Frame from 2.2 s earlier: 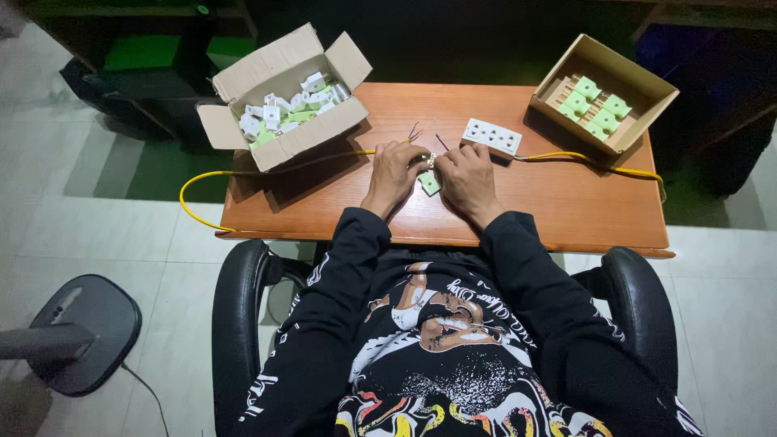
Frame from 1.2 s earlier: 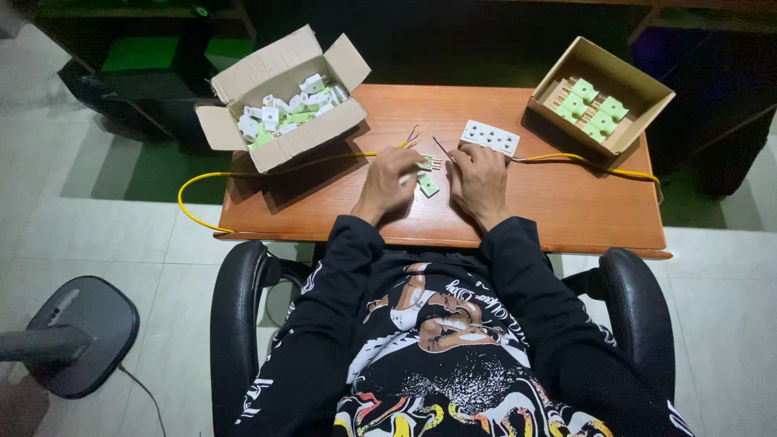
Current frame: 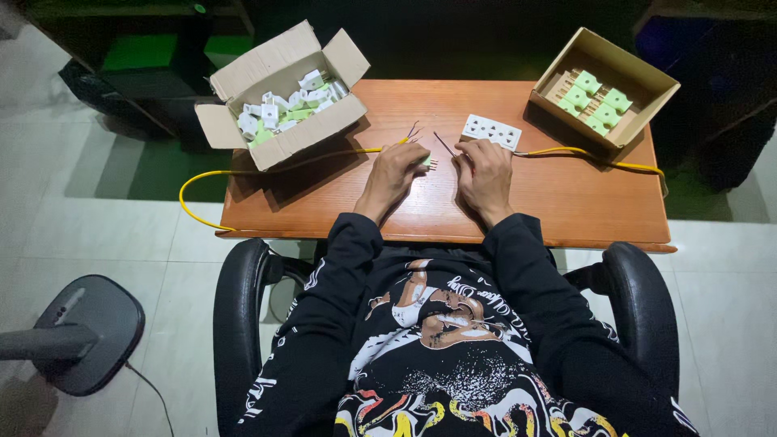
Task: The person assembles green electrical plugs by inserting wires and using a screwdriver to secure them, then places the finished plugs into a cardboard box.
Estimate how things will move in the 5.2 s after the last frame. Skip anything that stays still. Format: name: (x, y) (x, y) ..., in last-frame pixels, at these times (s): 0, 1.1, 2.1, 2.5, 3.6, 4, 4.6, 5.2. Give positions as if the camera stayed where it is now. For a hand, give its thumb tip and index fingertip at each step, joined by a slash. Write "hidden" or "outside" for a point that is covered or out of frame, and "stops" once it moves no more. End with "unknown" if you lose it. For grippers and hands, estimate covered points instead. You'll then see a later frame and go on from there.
green electrical plug: (425, 164) (426, 165) (420, 159) (421, 156) (424, 150) (425, 149) (440, 143) (445, 144)
yellow and red screwdriver: (455, 155) (457, 159) (452, 162) (453, 163) hidden hidden hidden (429, 170)
left hand: (429, 167)/(431, 156) (425, 174)/(426, 162) (419, 167)/(423, 156) (422, 166)/(420, 153) (422, 164)/(420, 150) (425, 166)/(425, 152) (413, 152)/(404, 136) (405, 152)/(401, 152)
right hand: (460, 156)/(455, 148) (462, 156)/(460, 147) (460, 150)/(460, 146) (458, 149)/(467, 150) (419, 153)/(433, 156) (418, 155)/(435, 155) (433, 147)/(445, 138) (438, 149)/(450, 141)

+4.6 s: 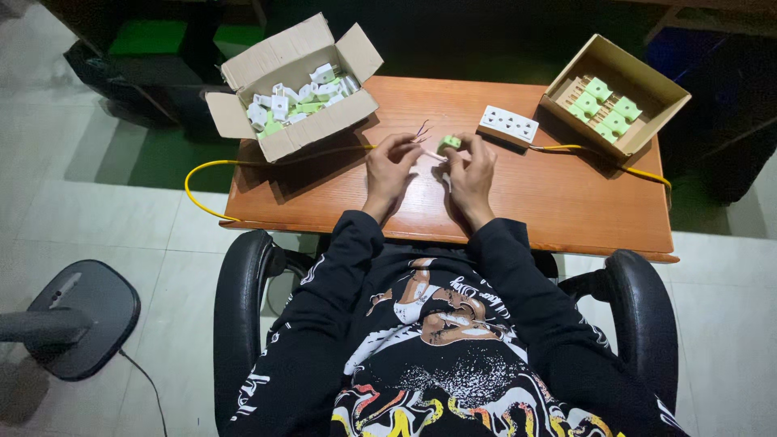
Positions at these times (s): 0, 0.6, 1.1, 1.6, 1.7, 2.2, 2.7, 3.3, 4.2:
green electrical plug: (450, 143) (455, 144) (435, 153) (440, 149) (441, 148) (424, 139) (420, 141) stops
yellow and red screwdriver: hidden (439, 169) (439, 171) (450, 168) (454, 168) (452, 168) (454, 160) stops
left hand: (423, 150)/(415, 134) (414, 150)/(410, 151) (431, 149)/(431, 149) (437, 149)/(439, 146) (446, 165)/(442, 147) (431, 154)/(422, 142) (424, 153)/(416, 142) stops
right hand: (443, 147)/(455, 138) (448, 148)/(461, 141) (430, 159)/(439, 146) (435, 154)/(445, 145) (434, 154)/(447, 144) (451, 174)/(451, 166) (457, 162)/(454, 160) (452, 164)/(457, 157) (456, 160)/(475, 155)

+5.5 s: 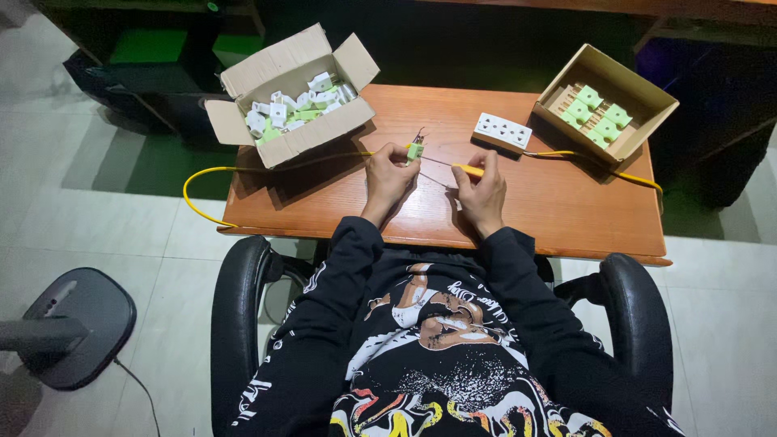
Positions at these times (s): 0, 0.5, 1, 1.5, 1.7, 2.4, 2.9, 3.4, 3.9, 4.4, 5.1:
green electrical plug: (415, 151) (415, 151) (415, 151) (415, 150) (414, 150) (415, 151) (413, 151) (413, 150) (414, 147) (422, 147) (474, 134)
yellow and red screwdriver: (458, 168) (456, 167) (456, 167) (456, 166) (456, 166) (456, 166) (454, 166) (456, 167) (462, 164) (454, 150) (453, 156)
left hand: (418, 164)/(410, 154) (419, 164)/(409, 153) (420, 163)/(410, 153) (419, 163)/(410, 153) (419, 163)/(410, 153) (419, 164)/(410, 153) (418, 162)/(410, 154) (418, 163)/(410, 152) (418, 160)/(409, 149) (420, 161)/(416, 142) (430, 169)/(428, 149)
right hand: (451, 163)/(471, 163) (454, 161)/(473, 157) (456, 161)/(465, 165) (453, 162)/(469, 161) (454, 164)/(469, 167) (450, 165)/(467, 162) (452, 166)/(468, 166) (450, 166)/(465, 158) (470, 160)/(470, 158) (447, 172)/(447, 159) (469, 145)/(474, 136)

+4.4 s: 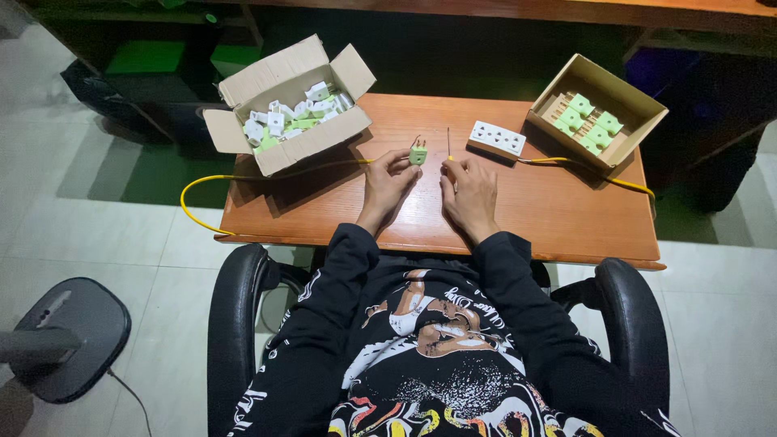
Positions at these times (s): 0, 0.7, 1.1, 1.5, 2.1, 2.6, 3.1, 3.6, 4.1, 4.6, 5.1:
green electrical plug: (418, 154) (469, 142) (593, 47) hidden hidden hidden hidden hidden hidden hidden hidden
left hand: (416, 169)/(412, 149) (426, 177)/(424, 157) (427, 175)/(424, 157) (426, 175)/(424, 158) (426, 176)/(424, 155) (428, 176)/(425, 156) (426, 174)/(424, 156) (384, 135)/(385, 126) (284, 127)/(284, 122) (280, 125)/(275, 137) (291, 122)/(274, 138)
right hand: (443, 179)/(443, 166) (464, 153)/(469, 143) (598, 48)/(603, 43) (580, 116)/(581, 116) (595, 114)/(589, 116) (580, 119)/(576, 122) (587, 111)/(588, 116) (471, 141)/(476, 126) (437, 181)/(439, 168) stops

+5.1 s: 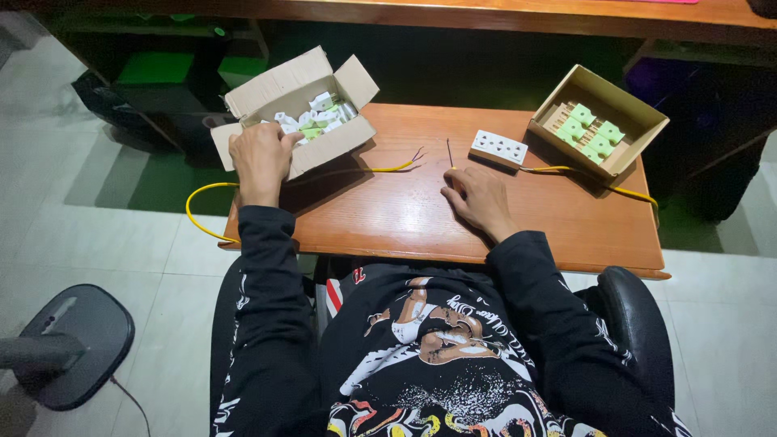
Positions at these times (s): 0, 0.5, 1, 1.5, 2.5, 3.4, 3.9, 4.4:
yellow and red screwdriver: (454, 171) (454, 171) (454, 172) (468, 167) stops
green electrical plug: hidden hidden (424, 167) (427, 150) (432, 155) stops
left hand: (298, 132)/(282, 147) (314, 122)/(330, 116) (434, 174)/(435, 153) (432, 160)/(429, 152) (434, 168)/(428, 160) stops
right hand: (442, 190)/(443, 176) (442, 189)/(444, 176) (446, 188)/(446, 176) (467, 177)/(469, 156) (479, 165)/(479, 164) (475, 169)/(477, 164) (477, 167)/(473, 168) (471, 169)/(475, 160)

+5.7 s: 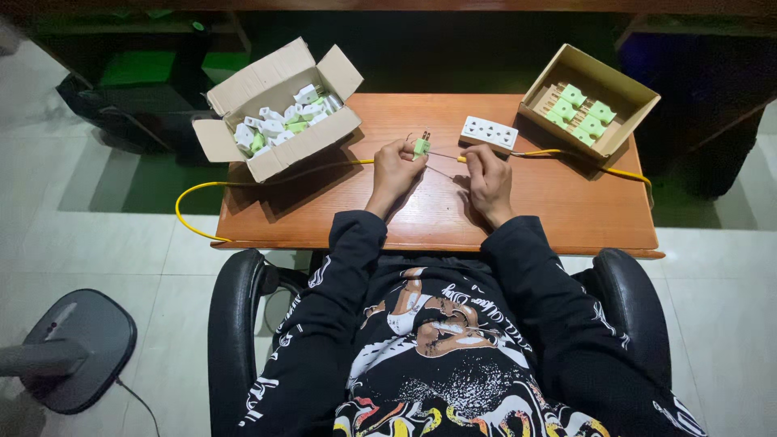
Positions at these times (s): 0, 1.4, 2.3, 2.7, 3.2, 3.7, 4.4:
yellow and red screwdriver: (463, 159) (463, 158) (465, 158) (463, 160) (453, 165) (442, 153) (442, 153)
green electrical plug: (421, 147) (422, 146) (421, 141) (426, 139) (415, 139) (434, 170) (430, 174)
left hand: (425, 159)/(418, 150) (425, 159)/(418, 150) (426, 151)/(421, 139) (423, 151)/(424, 135) (421, 152)/(414, 130) (432, 172)/(441, 158) (432, 183)/(432, 164)
right hand: (470, 152)/(463, 153) (461, 159)/(465, 142) (469, 152)/(469, 143) (459, 158)/(462, 152) (447, 171)/(456, 150) (438, 181)/(435, 157) (432, 184)/(435, 166)

